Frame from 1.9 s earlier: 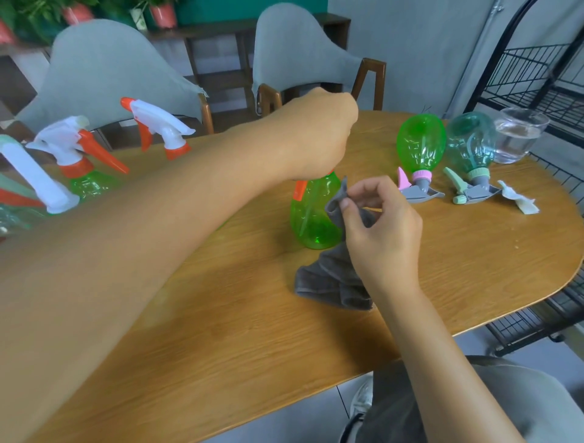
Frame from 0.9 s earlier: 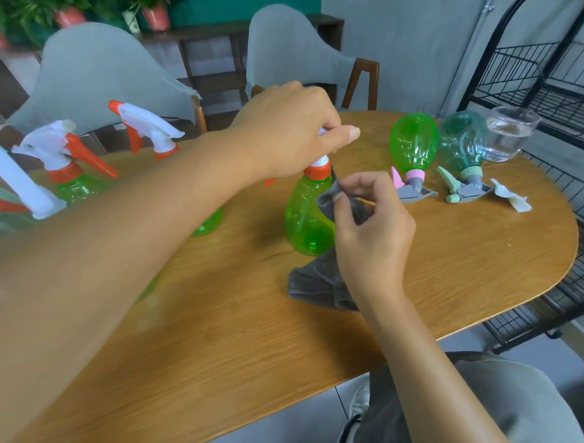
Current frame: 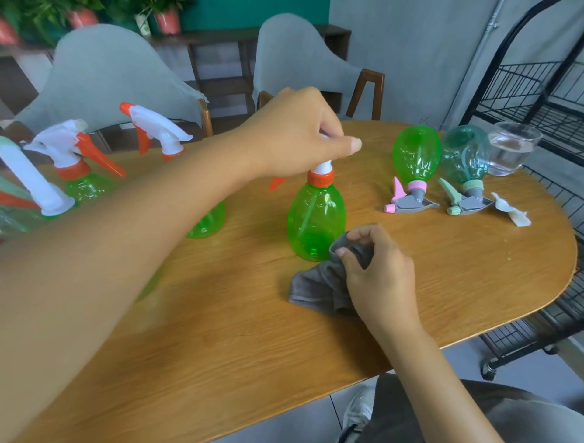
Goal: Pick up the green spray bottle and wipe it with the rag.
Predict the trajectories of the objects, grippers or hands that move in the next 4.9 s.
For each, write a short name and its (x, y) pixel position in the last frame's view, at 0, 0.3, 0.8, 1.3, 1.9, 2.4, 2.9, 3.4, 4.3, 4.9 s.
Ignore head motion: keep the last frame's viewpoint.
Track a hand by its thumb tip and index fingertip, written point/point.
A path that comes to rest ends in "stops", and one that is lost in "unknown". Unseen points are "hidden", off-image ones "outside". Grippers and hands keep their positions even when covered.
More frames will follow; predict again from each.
green spray bottle with orange trigger: (316, 212) (315, 206) (319, 204) (314, 191) (365, 191) (341, 181) (313, 180) (317, 193) (315, 213) (320, 226)
gray rag: (327, 281) (327, 278) (327, 281) (333, 276) (355, 285) (347, 286) (336, 289) (351, 293) (375, 285) (360, 281)
left hand: (359, 139)/(334, 161) (338, 116)/(335, 135) (333, 211)/(308, 180) (340, 188)/(333, 191) (401, 210)/(377, 186) (385, 199)/(335, 172) (350, 165)/(330, 170) (339, 179)/(341, 187) (347, 230)/(329, 202) (342, 254)/(326, 215)
right hand: (339, 250)/(347, 238) (341, 248)/(349, 236) (343, 249)/(351, 242) (368, 227)/(370, 211) (426, 209)/(391, 201) (384, 226)/(356, 211) (369, 228)/(354, 248) (374, 237)/(370, 257) (394, 214)/(400, 215) (379, 211)/(372, 203)

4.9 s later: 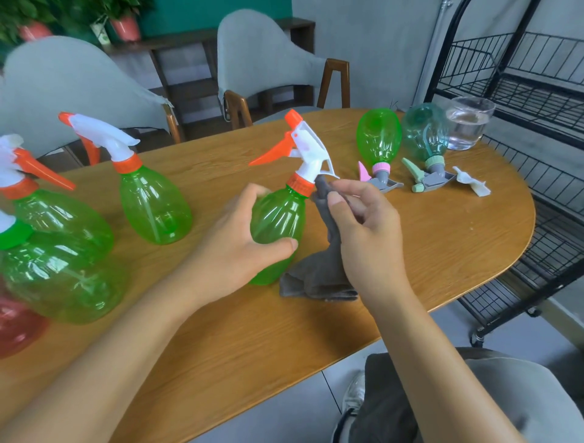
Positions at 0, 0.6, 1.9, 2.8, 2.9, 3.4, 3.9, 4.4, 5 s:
left hand: (302, 241)/(283, 205) (297, 241)/(286, 210) (302, 248)/(284, 207) (294, 250)/(272, 208) (296, 256)/(274, 208) (303, 263)/(264, 212) (285, 245)/(267, 205) (297, 254)/(282, 205) (299, 242)/(280, 194)
right hand: (335, 195)/(328, 188) (315, 211)/(313, 205) (328, 199)/(333, 191) (322, 208)/(320, 196) (334, 198)/(334, 184) (331, 205)/(329, 192) (329, 206)/(327, 193) (327, 210)/(326, 198) (318, 211)/(322, 205)

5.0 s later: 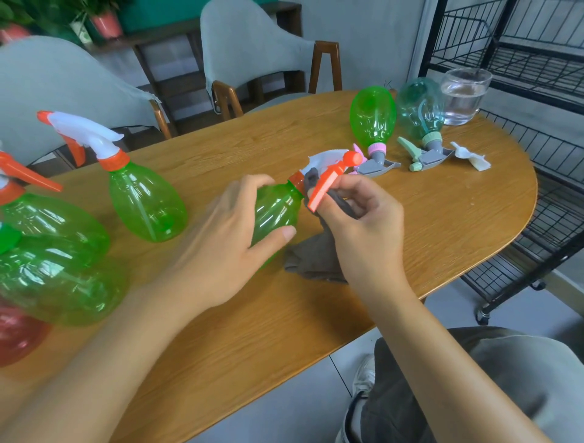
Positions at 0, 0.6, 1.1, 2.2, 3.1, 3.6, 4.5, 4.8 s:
green spray bottle with orange trigger: (276, 206) (261, 191) (266, 192) (273, 201) (271, 205) (272, 210) (267, 218) (258, 205)
gray rag: (319, 251) (319, 250) (318, 250) (313, 248) (312, 248) (316, 248) (300, 256) (310, 248)
left hand: (295, 229)/(273, 181) (284, 225)/(250, 173) (278, 213)/(247, 161) (297, 233)/(262, 191) (292, 241)/(260, 189) (291, 249)/(261, 186) (278, 250)/(253, 195) (280, 236)/(242, 186)
right hand: (313, 195)/(317, 189) (317, 196)/(317, 191) (322, 189)/(322, 186) (316, 197)/(311, 188) (317, 201)/(312, 189) (333, 192)/(330, 186) (299, 212)/(287, 197) (327, 198)/(316, 185)

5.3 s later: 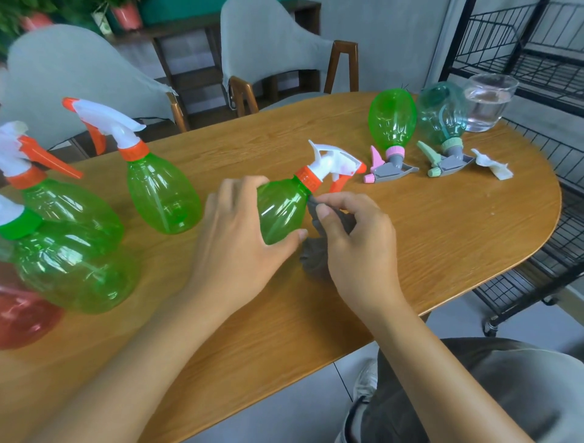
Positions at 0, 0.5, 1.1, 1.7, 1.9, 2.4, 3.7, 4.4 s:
green spray bottle with orange trigger: (283, 203) (290, 204) (283, 198) (274, 217) (285, 224) (291, 222) (299, 228) (265, 201)
gray rag: (318, 248) (317, 252) (324, 249) (344, 244) (348, 243) (345, 242) (353, 247) (339, 254)
left hand: (303, 234)/(269, 185) (294, 239)/(267, 183) (289, 231)/(258, 180) (291, 234)/(270, 201) (301, 238)/(287, 213) (305, 231)/(289, 217) (314, 239)/(291, 218) (297, 231)/(244, 180)
right hand: (325, 207)/(314, 201) (327, 210)/(317, 203) (336, 200)/(325, 190) (371, 184)/(366, 186) (366, 179)/(359, 182) (368, 178)/(354, 190) (334, 198)/(356, 193) (338, 201)/(354, 197)

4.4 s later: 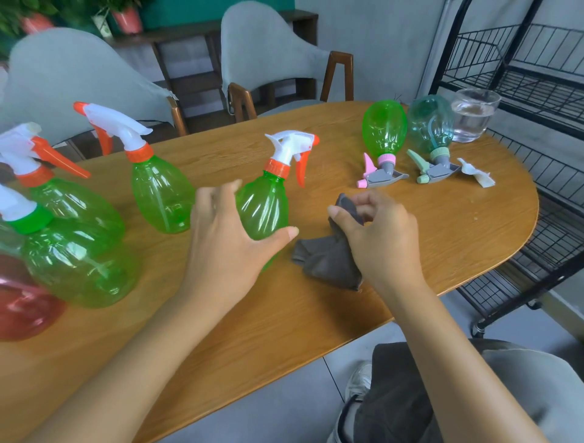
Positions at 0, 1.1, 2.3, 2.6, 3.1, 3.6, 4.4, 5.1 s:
green spray bottle with orange trigger: (265, 203) (286, 213) (274, 215) (280, 235) (297, 252) (289, 242) (293, 251) (287, 240)
gray rag: (333, 254) (339, 245) (337, 243) (343, 242) (343, 254) (335, 252) (334, 256) (323, 257)
left hand: (294, 231)/(245, 183) (289, 240)/(270, 193) (281, 234)/(271, 195) (287, 257)/(281, 217) (306, 273)/(296, 227) (299, 259)/(284, 226) (301, 269)/(282, 235) (301, 250)/(276, 224)
right hand: (333, 204)/(347, 200) (368, 199)/(353, 202) (352, 199)/(345, 197) (379, 184)/(375, 192) (357, 184)/(361, 190) (344, 209)/(329, 210) (339, 204)/(324, 219) (326, 214)/(332, 243)

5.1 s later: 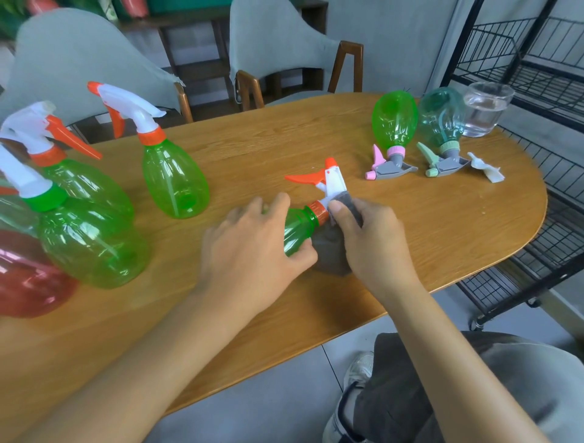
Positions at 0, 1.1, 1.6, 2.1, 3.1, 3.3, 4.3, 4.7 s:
green spray bottle with orange trigger: (297, 227) (240, 144) (241, 161) stops
gray rag: (331, 245) (325, 239) (355, 231) (410, 229) (388, 208) (370, 206) (310, 168) (297, 184)
green spray bottle with pink trigger: (395, 128) (395, 128) (395, 128) (395, 128) (313, 151) (291, 165) (286, 188) (283, 194)
left hand: (311, 237)/(286, 211) (245, 146)/(207, 121) (301, 167)/(307, 150) (396, 163)/(396, 156) (317, 87)/(314, 104) (287, 88)/(283, 112) (309, 100)/(278, 130) (306, 96)/(276, 122)
right hand: (335, 203)/(341, 231) (322, 235)/(345, 172) (386, 191)/(383, 204) (442, 194)/(443, 198) (405, 186)/(391, 195) (383, 185)/(372, 180) (320, 184)/(305, 163) (309, 166)/(307, 163)

